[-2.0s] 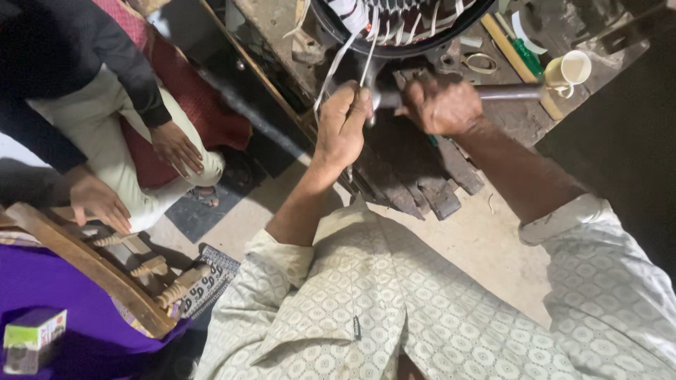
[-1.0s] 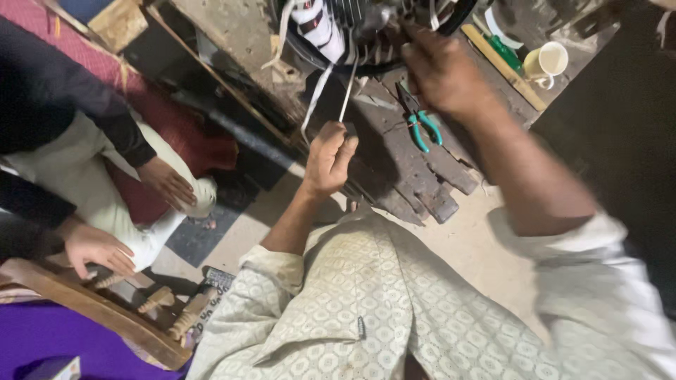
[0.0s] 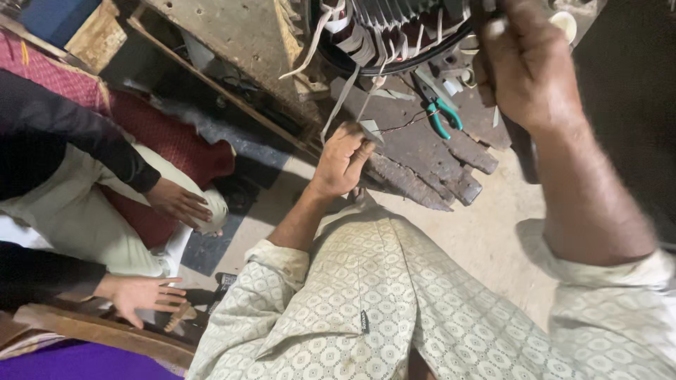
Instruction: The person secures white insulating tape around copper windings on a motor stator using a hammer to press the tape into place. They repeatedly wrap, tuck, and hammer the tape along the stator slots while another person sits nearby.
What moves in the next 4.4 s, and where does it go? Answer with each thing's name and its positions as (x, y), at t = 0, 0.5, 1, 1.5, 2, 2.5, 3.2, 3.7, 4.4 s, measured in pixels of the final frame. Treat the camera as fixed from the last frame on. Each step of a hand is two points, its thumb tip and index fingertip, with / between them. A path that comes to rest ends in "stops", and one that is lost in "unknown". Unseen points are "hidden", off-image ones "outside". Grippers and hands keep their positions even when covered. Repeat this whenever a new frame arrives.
ball-peen hammer: (502, 74) (440, 99) (471, 125) (402, 115) stops
white insulating tape strip: (364, 103) (360, 106) (366, 105) (364, 109) (370, 115) (371, 113) (407, 133) (402, 129) (399, 112)
left hand: (371, 147)/(369, 143) (365, 150)/(357, 153) (384, 159)/(370, 159) (387, 155)/(372, 155) (402, 170)/(385, 171) (399, 167)/(387, 165) (345, 105)/(325, 98) (368, 130)/(355, 120) (377, 61)/(370, 19)
right hand: (487, 32)/(475, 5) (447, 56)/(454, 23) (467, 106)/(482, 87) (388, 84)/(398, 59) (385, 68)/(382, 47) (358, 96)/(368, 88) (392, 95)/(403, 96) (383, 96)/(397, 98) (387, 97)/(398, 100)

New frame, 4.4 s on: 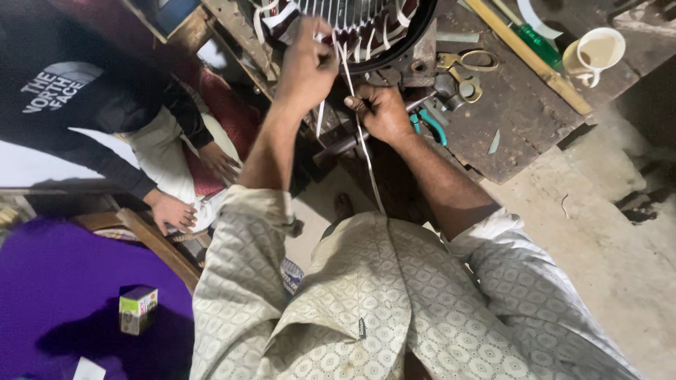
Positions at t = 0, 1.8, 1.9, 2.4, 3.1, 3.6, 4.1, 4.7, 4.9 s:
ball-peen hammer: (396, 116) (396, 116) (396, 116) (396, 116) (401, 122) (370, 151) (360, 131) stops
white insulating tape strip: (357, 116) (361, 157) (353, 152) (335, 141) (349, 153) (350, 159) (301, 131) (289, 108) (270, 132)
left hand: (333, 64)/(328, 25) (352, 202)/(356, 181) (348, 198)/(347, 181) (285, 130)/(279, 124) (351, 181)/(362, 156) (367, 209)/(372, 188) (281, 122)/(273, 110) (281, 131)/(269, 136) (235, 191)/(225, 196)

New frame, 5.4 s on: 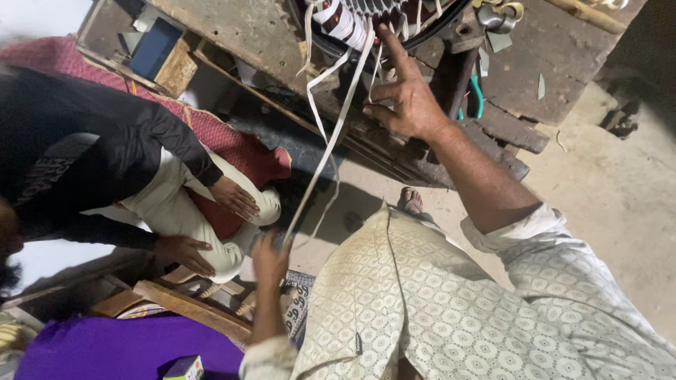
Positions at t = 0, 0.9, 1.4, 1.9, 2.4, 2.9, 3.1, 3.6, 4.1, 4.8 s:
ball-peen hammer: (465, 79) (465, 79) (465, 79) (465, 79) (461, 84) (473, 108) (443, 113) (400, 110) (399, 98) (434, 99)
white insulating tape strip: (331, 142) (354, 75) (361, 112) (367, 91) (358, 94) (360, 91) (359, 91) (357, 93) (360, 97) (360, 103)
left hand: (290, 236)/(278, 228) (355, 88)/(356, 96) (366, 173)/(364, 172) (394, 165)/(379, 166) (394, 174)/(371, 176) (397, 172)/(373, 175) (396, 168)/(373, 172) (392, 166)/(372, 172) (394, 172)/(375, 176) (393, 190)/(371, 191)
right hand: (365, 112)/(369, 104) (375, 130)/(365, 117) (370, 115)/(365, 77) (393, 65)/(397, 52) (427, 95)/(470, 49) (460, 105)/(485, 76) (434, 118)/(438, 100) (391, 110)/(386, 116) (391, 102)/(388, 111) (442, 71)/(453, 30)

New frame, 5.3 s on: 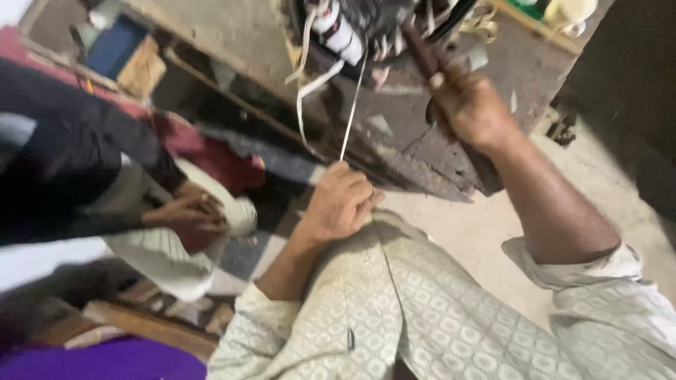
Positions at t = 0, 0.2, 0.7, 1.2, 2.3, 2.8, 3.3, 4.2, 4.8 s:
ball-peen hammer: (438, 84) (444, 76) (415, 90) (426, 82) (416, 114) (470, 122) (471, 105) (466, 96) (466, 96)
right hand: (432, 75)/(429, 46) (437, 82)/(447, 43) (414, 88)/(428, 53) (420, 90)/(434, 56) (410, 115)/(419, 89) (461, 119)/(476, 98) (461, 97)/(475, 81) (370, 61)/(379, 36) (345, 85)/(361, 75)

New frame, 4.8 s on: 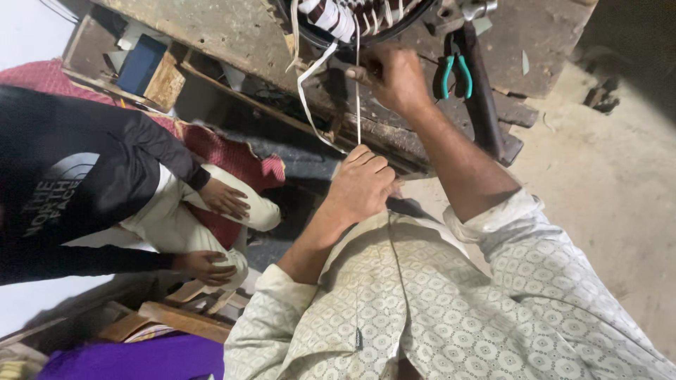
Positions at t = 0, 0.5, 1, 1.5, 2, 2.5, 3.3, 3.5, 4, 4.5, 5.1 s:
white insulating tape strip: (358, 100) (363, 123) (361, 103) (367, 96) (363, 96) (373, 97) (297, 181) (314, 144) (349, 65) (331, 78) (328, 84)
left hand: (399, 184)/(383, 183) (346, 174)/(337, 173) (332, 107)/(308, 94) (339, 35)/(331, 13) (336, 51)/(332, 16) (366, 109)/(350, 97) (179, 352)/(195, 355) (247, 230)/(238, 234) (347, 70)/(332, 54) (325, 122)/(322, 118) (317, 185)/(316, 190)
right hand: (351, 68)/(366, 56) (361, 66)/(368, 63) (358, 69)/(370, 66) (356, 73)/(368, 65) (353, 68)/(357, 68) (362, 67)/(373, 62) (391, 57)/(390, 54) (390, 54)/(388, 52) (381, 46)/(385, 49) (360, 72)/(363, 73) (352, 75)/(352, 73)

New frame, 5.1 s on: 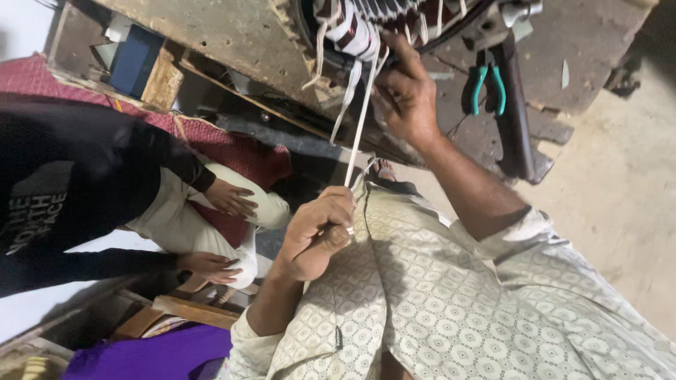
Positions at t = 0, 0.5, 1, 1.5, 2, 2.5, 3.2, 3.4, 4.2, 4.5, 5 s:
ball-peen hammer: (513, 84) (513, 84) (513, 84) (513, 84) (513, 84) (515, 76) (530, 117) (468, 132) (477, 100) (492, 82) (480, 80)
white insulating tape strip: (360, 121) (341, 150) (340, 151) (341, 149) (364, 109) (380, 121) (370, 102) (367, 100) (369, 103) (372, 102) (375, 106)
left hand: (349, 234)/(346, 233) (322, 273)/(317, 268) (323, 284)/(316, 279) (308, 250)/(310, 253) (349, 156)/(348, 153) (387, 188)/(392, 184) (374, 165)/(373, 176) (366, 163)/(366, 174) (369, 164)/(370, 177) (375, 166)/(376, 181) (391, 172)/(384, 184)
right hand: (375, 86)/(375, 83) (379, 73)/(385, 68) (391, 54)/(395, 29) (348, 95)/(353, 87) (362, 196)/(358, 191) (454, 76)/(477, 52) (488, 101)/(501, 89) (428, 137)/(431, 106) (415, 122)/(406, 97) (438, 111)/(425, 87) (470, 79)/(469, 45)

